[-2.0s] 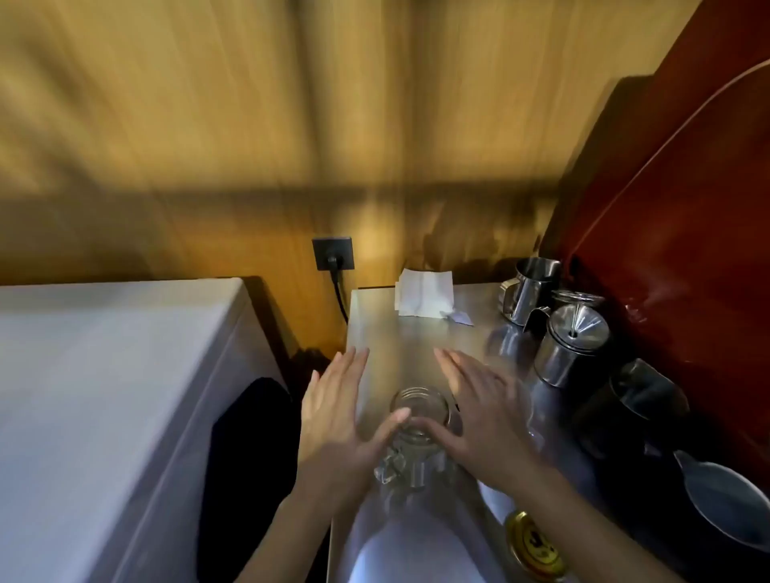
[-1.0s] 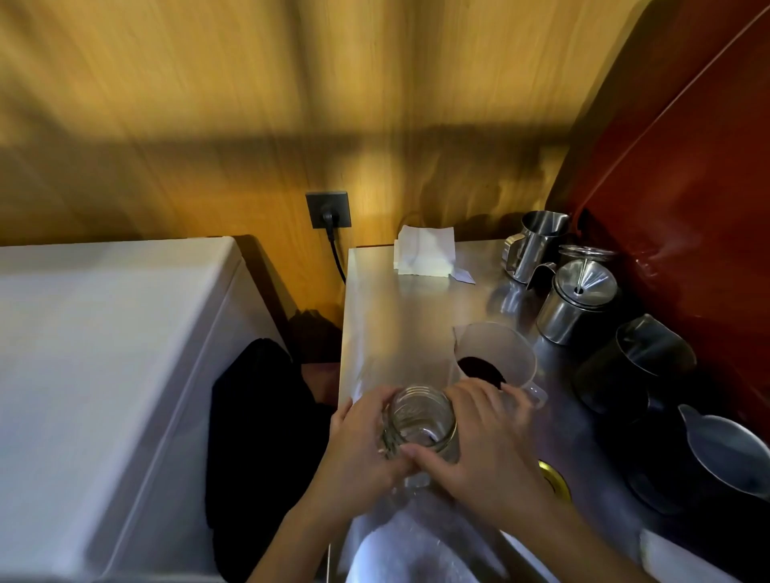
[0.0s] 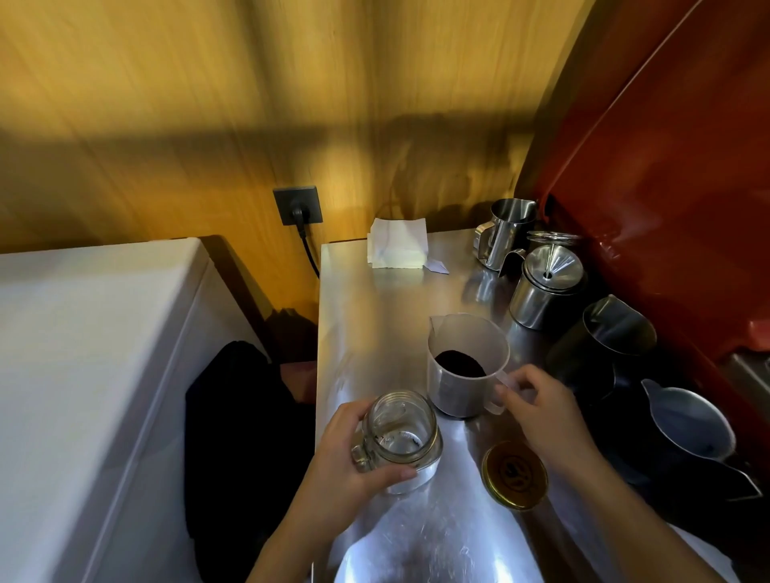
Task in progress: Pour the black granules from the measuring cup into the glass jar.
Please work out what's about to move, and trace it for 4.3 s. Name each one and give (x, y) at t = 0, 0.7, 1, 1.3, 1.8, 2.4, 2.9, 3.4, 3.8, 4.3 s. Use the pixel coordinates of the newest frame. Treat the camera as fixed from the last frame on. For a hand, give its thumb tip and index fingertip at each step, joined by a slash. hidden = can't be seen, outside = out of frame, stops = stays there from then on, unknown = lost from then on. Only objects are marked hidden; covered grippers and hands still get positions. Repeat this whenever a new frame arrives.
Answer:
clear plastic measuring cup: (467, 364) (485, 382) (501, 354) (483, 358) (434, 372) (399, 382) (373, 391) (352, 390) (347, 391) (341, 393)
left hand: (420, 481)/(396, 409) (424, 474)/(394, 405) (435, 466)/(400, 396) (439, 458)/(405, 390) (436, 457)/(407, 388) (441, 455)/(404, 386) (440, 451)/(405, 382) (442, 453)/(405, 384) (440, 452)/(406, 385) (438, 453)/(405, 391)
right hand: (494, 386)/(502, 397) (526, 341)/(522, 347) (537, 316)/(527, 318) (515, 301)/(506, 299) (447, 327)/(457, 315) (410, 344)/(431, 321) (396, 360)/(415, 334) (394, 365)/(412, 339) stops

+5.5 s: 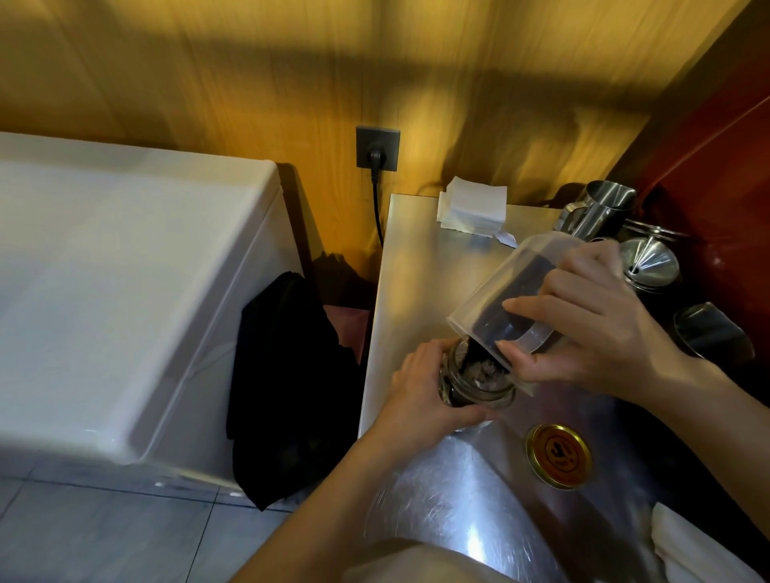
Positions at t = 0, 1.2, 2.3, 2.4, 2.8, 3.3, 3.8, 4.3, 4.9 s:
clear plastic measuring cup: (520, 310) (519, 309) (519, 306) (517, 309) (522, 309) (525, 307) (519, 317) (522, 321) (523, 328)
left hand: (507, 409)/(475, 342) (502, 409)/(467, 345) (503, 406)/(464, 340) (504, 407)/(464, 341) (500, 407)/(462, 341) (498, 409)/(462, 343) (499, 409)/(462, 347) (499, 404)/(469, 357) (503, 409)/(465, 355)
right hand: (493, 316)/(513, 296) (489, 320)/(512, 300) (494, 331)/(514, 306) (494, 337)/(511, 309) (501, 340)/(516, 312) (497, 340)/(514, 312) (496, 358)/(513, 324) (495, 368)/(510, 331) (502, 375)/(516, 341)

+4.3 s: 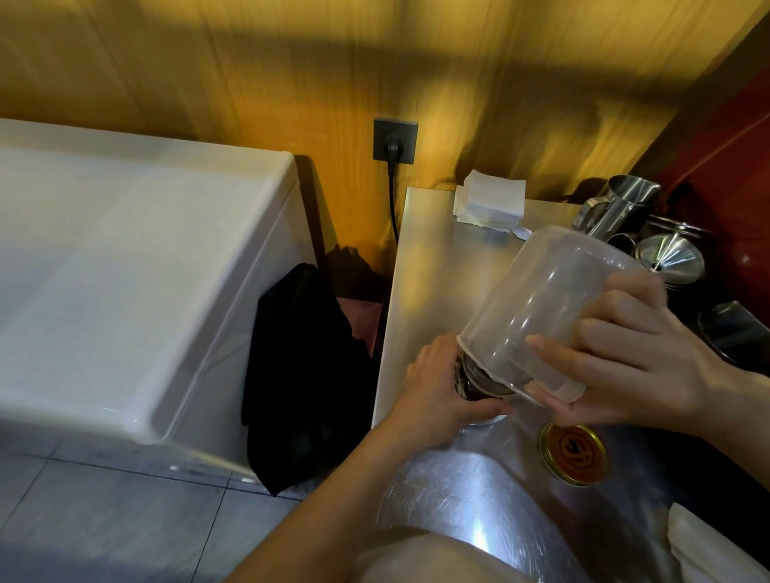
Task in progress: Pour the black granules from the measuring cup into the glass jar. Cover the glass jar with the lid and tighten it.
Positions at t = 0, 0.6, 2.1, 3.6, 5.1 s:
clear plastic measuring cup: (544, 313) (545, 320) (574, 334) (594, 326) (594, 326)
gold metal jar lid: (574, 452) (574, 452) hidden (592, 387) (496, 360)
left hand: (516, 397)/(485, 350) (520, 402)/(481, 348) (519, 412)/(493, 342) (510, 414)/(489, 346) (504, 412)/(481, 347)
right hand: (515, 359)/(532, 322) (523, 366)/(537, 332) (635, 345)/(617, 352) (563, 401)/(589, 348) (479, 399)/(476, 336)

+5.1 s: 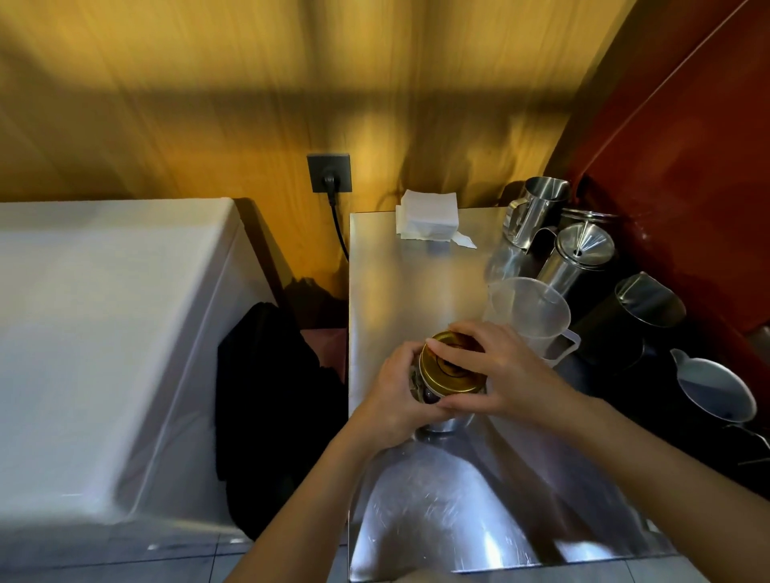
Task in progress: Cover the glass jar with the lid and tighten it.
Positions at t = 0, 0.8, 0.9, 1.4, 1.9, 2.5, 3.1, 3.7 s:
left hand: (466, 410)/(438, 353) (464, 411)/(437, 352) (464, 405)/(434, 350) (468, 413)/(438, 356) (461, 412)/(438, 354) (463, 414)/(457, 363) (475, 415)/(434, 357) (448, 385)/(412, 309)
right hand: (442, 403)/(428, 344) (427, 388)/(443, 324) (419, 380)/(447, 319) (422, 381)/(435, 295) (430, 398)/(417, 327) (430, 399)/(433, 360) (425, 383)/(439, 356) (437, 354)/(436, 310)

